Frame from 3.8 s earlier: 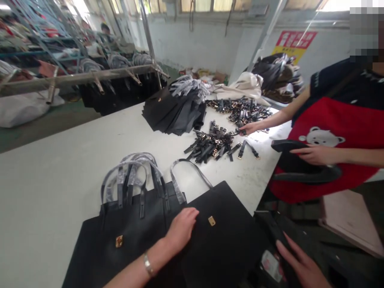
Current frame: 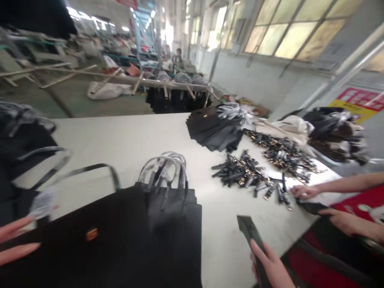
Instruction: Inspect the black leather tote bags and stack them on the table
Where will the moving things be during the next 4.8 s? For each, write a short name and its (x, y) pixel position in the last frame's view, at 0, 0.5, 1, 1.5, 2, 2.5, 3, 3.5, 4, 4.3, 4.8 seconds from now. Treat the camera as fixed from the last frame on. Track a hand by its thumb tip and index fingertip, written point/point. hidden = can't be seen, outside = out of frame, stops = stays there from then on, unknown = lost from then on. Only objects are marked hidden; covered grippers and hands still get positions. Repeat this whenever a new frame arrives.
black leather tote panel with gold clasp: (171, 236) (171, 236) (151, 232) (168, 252) (164, 252) (168, 252) (169, 252) (166, 253) (164, 256) (178, 244) (183, 244)
black vacuum nozzle with hose: (254, 244) (239, 242) (225, 240) (222, 237) (218, 222) (230, 225) (217, 227) (202, 231) (206, 218) (252, 265) outside

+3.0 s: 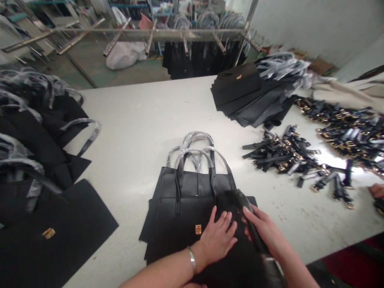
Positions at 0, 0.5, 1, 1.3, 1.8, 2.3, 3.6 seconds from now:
black leather tote panel with gold clasp: (198, 240) (198, 240) (196, 241) (205, 230) (204, 225) stops
black vacuum nozzle with hose: (248, 216) (230, 217) (236, 206) (294, 265) (272, 282) (285, 269) outside
left hand: (236, 242)/(238, 224) (226, 251)/(223, 223) (227, 249)/(224, 222) (226, 221)/(221, 201) (242, 248)/(243, 231) (242, 247)/(244, 231) (251, 253)/(248, 254)
right hand: (242, 208)/(240, 208) (226, 217)/(223, 211) (233, 206)/(232, 199) (294, 272)/(288, 262) (269, 282)/(263, 268) (284, 276)/(281, 260) outside

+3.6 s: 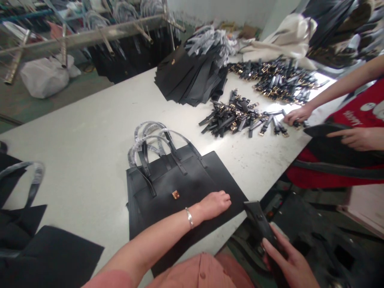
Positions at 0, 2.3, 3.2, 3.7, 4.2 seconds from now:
black leather tote panel with gold clasp: (183, 205) (183, 197) (182, 199) stops
black vacuum nozzle with hose: (262, 226) hidden (275, 222) (273, 217) (258, 210)
left hand: (228, 204)/(226, 206) (242, 185)/(242, 186) (244, 191)/(240, 191) (244, 197)/(242, 198) (228, 204)/(227, 186)

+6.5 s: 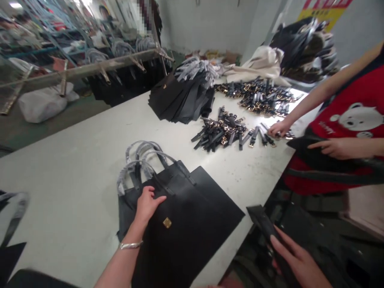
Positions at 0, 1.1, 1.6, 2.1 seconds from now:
black leather tote panel with gold clasp: (177, 230) (171, 248) (187, 242) (222, 229)
black vacuum nozzle with hose: (265, 229) (260, 219) (260, 217) (260, 215)
left hand: (165, 195)/(155, 189) (153, 214)/(150, 214) (168, 223)/(170, 222) (218, 226)/(217, 208)
right hand: (270, 235)/(270, 227) (261, 224)/(264, 218) unknown

